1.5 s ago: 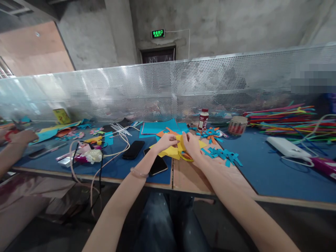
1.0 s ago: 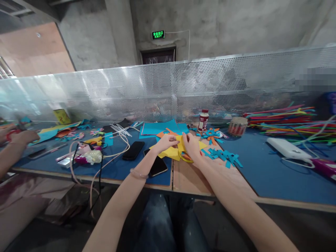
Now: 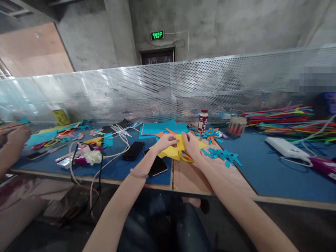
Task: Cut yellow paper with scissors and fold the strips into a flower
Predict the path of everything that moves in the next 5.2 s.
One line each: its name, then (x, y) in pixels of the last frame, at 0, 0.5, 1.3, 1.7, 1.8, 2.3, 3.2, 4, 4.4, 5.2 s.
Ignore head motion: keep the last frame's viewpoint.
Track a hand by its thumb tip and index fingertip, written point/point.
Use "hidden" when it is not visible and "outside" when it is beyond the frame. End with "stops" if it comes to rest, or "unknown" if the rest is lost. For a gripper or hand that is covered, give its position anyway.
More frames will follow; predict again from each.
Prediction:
yellow paper piece: (180, 143) (179, 143) (178, 144) (174, 146) (173, 146) (172, 148) (170, 144) (174, 140) (177, 140) (176, 137)
left hand: (180, 141)/(178, 142) (179, 141)/(177, 141) (179, 140)/(178, 141) (176, 137)/(175, 140) (176, 137)/(177, 141) (175, 138)/(173, 141) (170, 134)/(166, 138) (175, 139)/(173, 141) (175, 139)/(173, 139) (172, 137)/(171, 136)
right hand: (184, 133)/(186, 140) (184, 133)/(184, 138) (181, 135)/(183, 142) (178, 138)/(178, 142) (177, 139)/(176, 143) (175, 143)/(176, 147) (170, 149)/(171, 137) (174, 142)/(172, 136) (181, 139)/(179, 137) (183, 136)/(181, 136)

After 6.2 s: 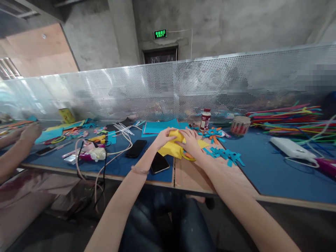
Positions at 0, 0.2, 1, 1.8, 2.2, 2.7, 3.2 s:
left hand: (177, 137)/(178, 130) (177, 137)/(177, 130) (176, 136)/(175, 134) (179, 139)/(178, 137) (179, 140)/(178, 138) (177, 137)/(176, 136) (180, 141)/(177, 141)
right hand: (178, 140)/(178, 131) (180, 139)/(179, 133) (180, 138)/(180, 135) (180, 139)/(179, 138) (179, 144)/(176, 140) (179, 142)/(177, 137) (182, 134)/(184, 140)

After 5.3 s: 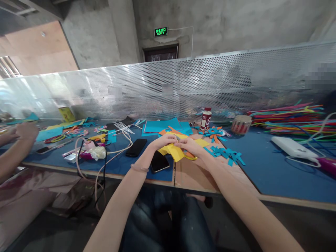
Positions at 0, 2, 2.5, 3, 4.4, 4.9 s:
yellow paper piece: (176, 148) (178, 134) (178, 136) (179, 134) stops
left hand: (177, 142)/(176, 143) (174, 135)/(172, 125) (174, 135)/(177, 132) (176, 135)/(176, 133) (174, 133)/(174, 132) (174, 133)/(174, 128)
right hand: (176, 144)/(177, 148) (182, 134)/(181, 136) (179, 137)/(179, 132) (181, 136)/(180, 133) (186, 132)/(185, 132) (181, 136)/(186, 127)

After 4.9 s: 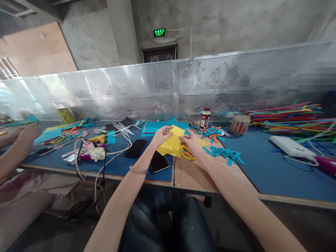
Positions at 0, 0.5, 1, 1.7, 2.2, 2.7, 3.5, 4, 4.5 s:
yellow paper piece: (177, 132) (177, 133) (176, 135) (177, 133) (177, 132) (176, 131) (170, 127) (171, 137) (178, 134)
yellow-handled scissors: (185, 150) (185, 150) (185, 150) (185, 150) (185, 150) (185, 150) (185, 148) (187, 147) (184, 144)
left hand: (173, 133)/(173, 128) (173, 132)/(174, 128) (172, 131)/(172, 130) (174, 136)/(175, 129) (172, 131)/(173, 131) (170, 131)/(168, 131) (166, 130)/(164, 131) (170, 134)/(170, 134) (173, 136)/(174, 135)
right hand: (180, 136)/(185, 128) (179, 136)/(180, 130) (181, 134)/(180, 133) (185, 132)/(184, 130) (186, 133)/(188, 133) (185, 133)/(187, 133) (183, 149)/(186, 145) (186, 143)/(188, 145) unknown

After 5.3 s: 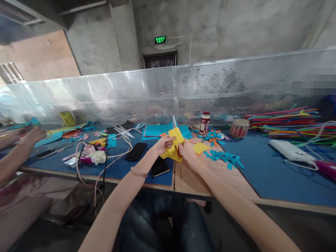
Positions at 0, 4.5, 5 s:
yellow paper piece: (176, 137) (171, 140) (168, 140)
yellow-handled scissors: (177, 142) (203, 129) (188, 134)
left hand: (175, 138)/(174, 137) (167, 140)/(166, 138) (163, 137)/(162, 136)
right hand: (180, 142)/(180, 143) (198, 129)/(196, 125) (190, 138)/(192, 131)

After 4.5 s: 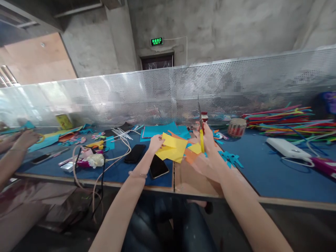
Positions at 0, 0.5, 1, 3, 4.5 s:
yellow paper piece: (170, 141) (166, 141) (157, 121) (164, 147) (175, 116)
yellow-handled scissors: (201, 130) (187, 134) (183, 140) (186, 138) hidden
left hand: (166, 141)/(165, 139) (162, 139)/(161, 137) (154, 126)/(153, 126) (161, 143)/(158, 141) (169, 119)/(166, 121)
right hand: (196, 129)/(195, 125) (189, 138)/(190, 131) (181, 139)/(180, 138) (180, 138)/(180, 137) unknown

